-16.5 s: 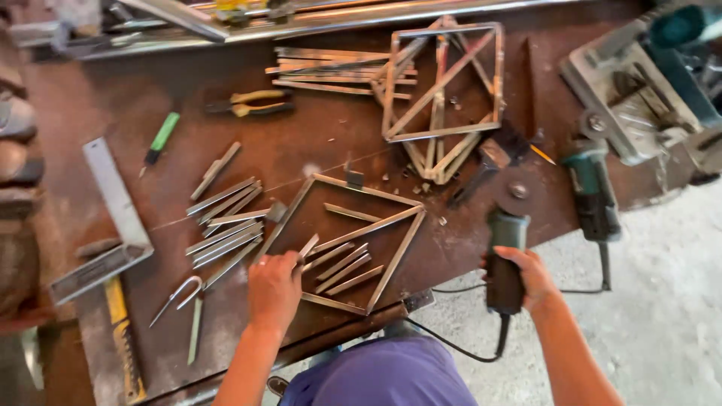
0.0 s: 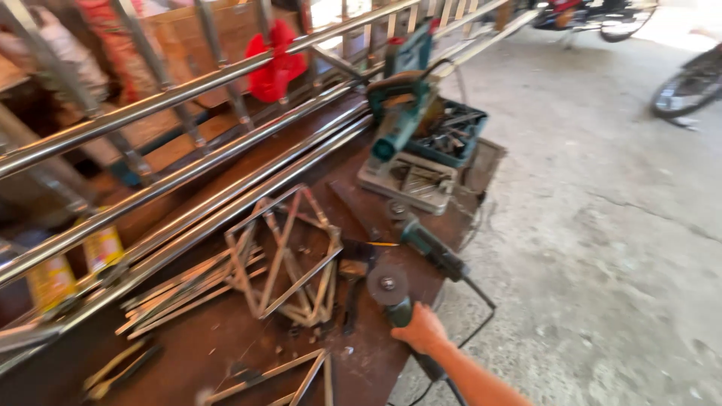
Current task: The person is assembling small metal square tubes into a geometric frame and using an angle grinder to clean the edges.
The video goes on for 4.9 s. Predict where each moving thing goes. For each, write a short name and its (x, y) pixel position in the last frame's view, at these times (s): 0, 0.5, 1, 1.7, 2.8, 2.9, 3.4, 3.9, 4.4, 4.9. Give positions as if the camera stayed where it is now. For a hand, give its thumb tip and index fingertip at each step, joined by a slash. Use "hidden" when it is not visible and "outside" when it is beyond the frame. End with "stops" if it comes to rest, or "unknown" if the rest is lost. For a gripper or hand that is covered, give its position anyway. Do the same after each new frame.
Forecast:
right hand: (396, 333)/(414, 315) (397, 333)/(413, 315) (402, 331)/(418, 317) (400, 333)/(422, 315) outside/(271, 397) outside/(273, 396) outside/(273, 397) outside/(270, 397) (300, 363)/(296, 352) (277, 375)/(273, 371)

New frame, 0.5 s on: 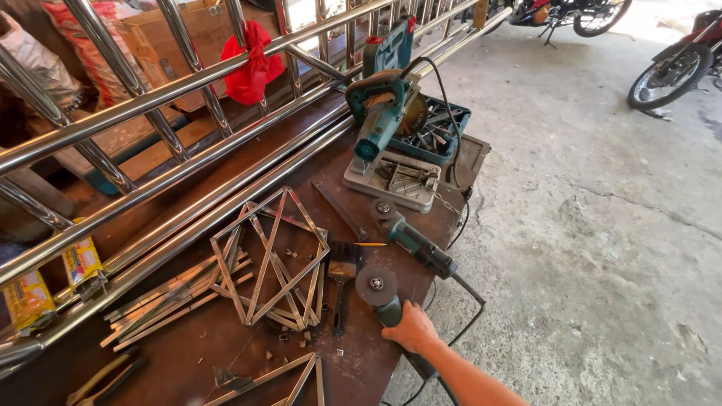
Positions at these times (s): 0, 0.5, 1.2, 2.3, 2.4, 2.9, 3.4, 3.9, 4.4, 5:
right hand: (386, 332)/(402, 314) (391, 330)/(407, 315) (389, 332)/(412, 313) outside/(261, 404) outside/(264, 403) outside/(263, 404) outside/(260, 404) (289, 368)/(285, 357) (266, 382)/(261, 378) outside/(250, 400)

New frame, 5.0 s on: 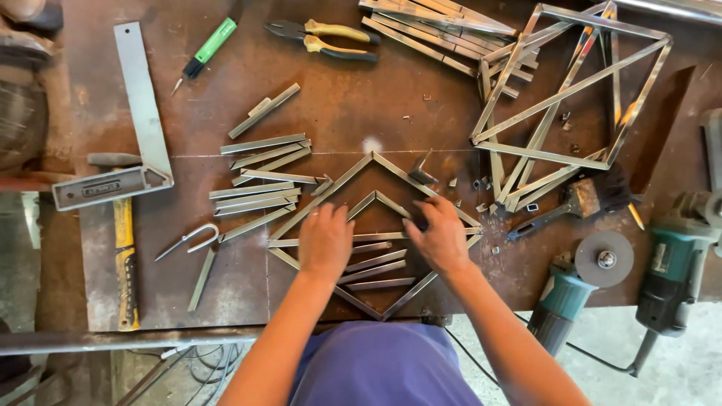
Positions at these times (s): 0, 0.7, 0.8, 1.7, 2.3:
left hand: (353, 224)/(345, 210) (354, 232)/(351, 213) (326, 243)/(318, 223) (321, 249)/(317, 239) (253, 278)/(247, 274)
right hand: (406, 222)/(415, 205) (409, 226)/(416, 210) (431, 235)/(442, 215) (489, 283)/(502, 269) (498, 291)/(509, 277)

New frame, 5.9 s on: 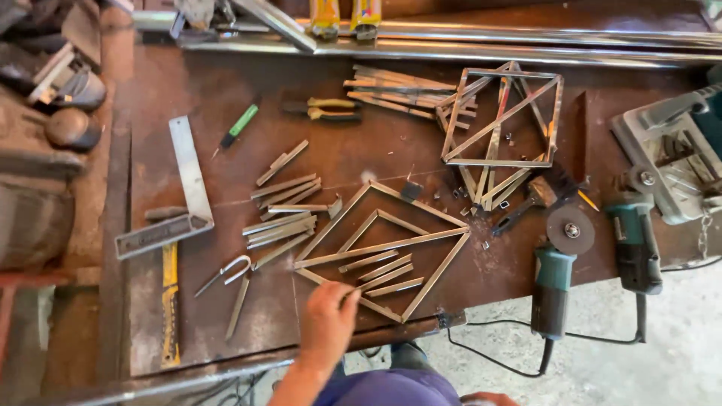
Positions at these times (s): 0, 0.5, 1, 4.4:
left hand: (357, 299)/(355, 296) (317, 344)/(310, 347) (352, 254)/(343, 246) (351, 310)/(361, 299)

